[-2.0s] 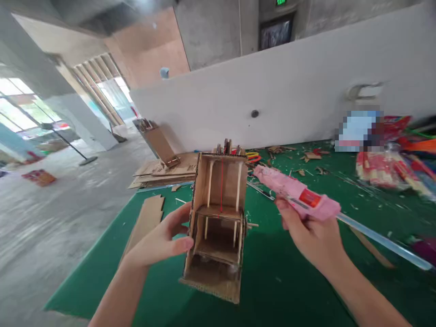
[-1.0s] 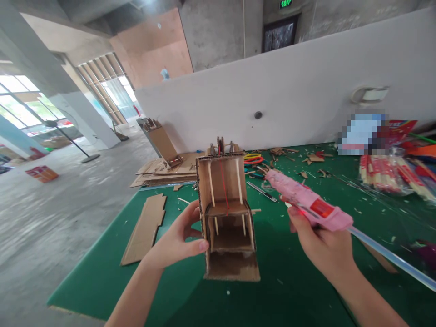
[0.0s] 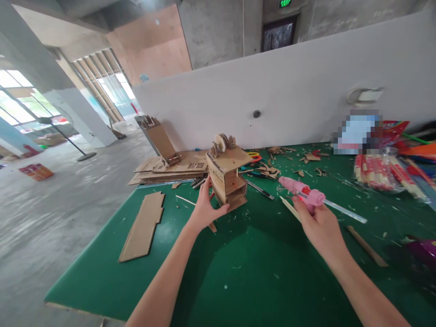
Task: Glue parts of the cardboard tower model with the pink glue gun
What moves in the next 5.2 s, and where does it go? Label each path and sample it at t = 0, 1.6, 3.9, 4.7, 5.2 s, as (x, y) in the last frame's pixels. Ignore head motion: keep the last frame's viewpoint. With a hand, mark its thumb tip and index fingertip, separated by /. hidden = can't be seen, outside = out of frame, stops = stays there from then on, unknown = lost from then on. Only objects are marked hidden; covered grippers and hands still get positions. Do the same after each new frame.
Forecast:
cardboard tower model: (228, 176) (216, 177) (198, 188) (200, 187) (205, 180)
pink hot glue gun: (305, 193) (301, 182) (290, 244) (284, 234) (294, 225)
left hand: (228, 204)/(212, 174) (209, 189)/(206, 180) (194, 186)/(201, 185) (198, 187)/(202, 187) (202, 190)/(204, 186)
right hand: (293, 198)/(298, 214) (295, 192)/(299, 193) (271, 239)/(274, 243) (270, 235)/(275, 234) (277, 227)/(278, 221)

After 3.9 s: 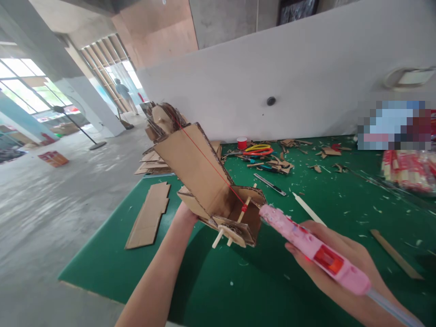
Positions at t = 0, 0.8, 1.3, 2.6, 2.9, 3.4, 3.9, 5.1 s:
cardboard tower model: (204, 180) (207, 178) (212, 171) (216, 170) (216, 170) (215, 168) stops
pink hot glue gun: (311, 248) (304, 237) (315, 226) (279, 225) (276, 221) (279, 223) (281, 223) (333, 245)
left hand: (201, 178)/(208, 177) (205, 179)/(208, 178) (209, 181)/(211, 177) (216, 185)/(207, 174) (218, 188)/(207, 175) (217, 187)/(206, 174) (217, 187)/(207, 174) (214, 183)/(202, 170)
right hand: (287, 240)/(289, 244) (288, 237)/(290, 235) (295, 227)/(294, 220) (271, 227)/(274, 224) (269, 225)/(274, 224) (271, 225)/(276, 226) (272, 225)/(277, 227) (303, 239)/(300, 234)

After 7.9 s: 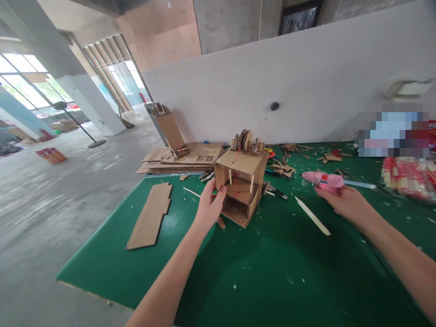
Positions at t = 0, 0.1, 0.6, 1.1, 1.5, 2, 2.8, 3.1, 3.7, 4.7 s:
pink hot glue gun: (327, 183) (330, 184) (290, 200) (277, 193) (273, 189) (273, 191) (293, 203) (291, 220) stops
left hand: (226, 185)/(226, 181) (226, 186)/(228, 183) (226, 186)/(230, 186) (226, 186)/(230, 187) (226, 186)/(229, 187) (227, 185)/(229, 188) (225, 193)/(220, 182) (234, 205)/(223, 178) (237, 208)/(222, 177) (237, 208)/(222, 177)
right hand: (318, 184)/(319, 200) (323, 188)/(317, 203) (272, 212)/(281, 229) (264, 204)/(279, 225) (261, 201)/(279, 223) (262, 203)/(292, 233) (277, 209)/(287, 236) (274, 227)/(312, 274) (275, 228)/(300, 265) (278, 225)/(275, 238)

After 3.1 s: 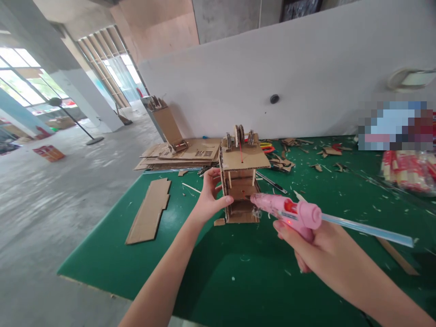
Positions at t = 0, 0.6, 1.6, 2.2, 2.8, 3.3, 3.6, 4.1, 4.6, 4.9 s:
pink hot glue gun: (290, 212) (290, 212) (290, 212) (290, 212) (289, 214) (291, 214) (290, 214) (292, 215) (293, 202) (290, 201)
right hand: (273, 220)/(310, 266) (274, 221)/(298, 257) (276, 218)/(273, 231) (274, 220)/(274, 233) (273, 221)/(267, 221) (275, 221)/(273, 227) (274, 224)/(269, 220) (275, 225)/(270, 219) (279, 211)/(292, 238) (274, 209)/(299, 237)

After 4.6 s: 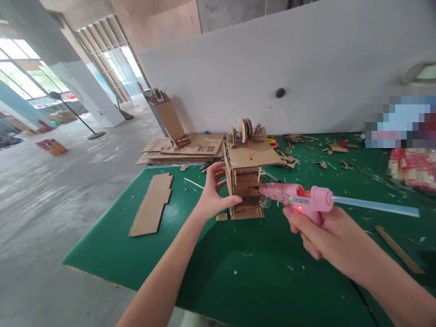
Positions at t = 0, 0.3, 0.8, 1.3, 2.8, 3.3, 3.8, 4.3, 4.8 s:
pink hot glue gun: (300, 198) (296, 197) (301, 217) (297, 219) (295, 221) (296, 223) (297, 223) (294, 223) (292, 223)
left hand: (240, 201)/(225, 166) (241, 200)/(226, 165) (241, 193)/(222, 164) stops
right hand: (284, 207)/(298, 234) (279, 205)/(305, 233) (282, 221)/(299, 247) (281, 223)/(283, 243) (278, 228)/(294, 250) (278, 228)/(291, 249) (279, 227)/(291, 248) (275, 229)/(290, 251) (274, 228)/(288, 250)

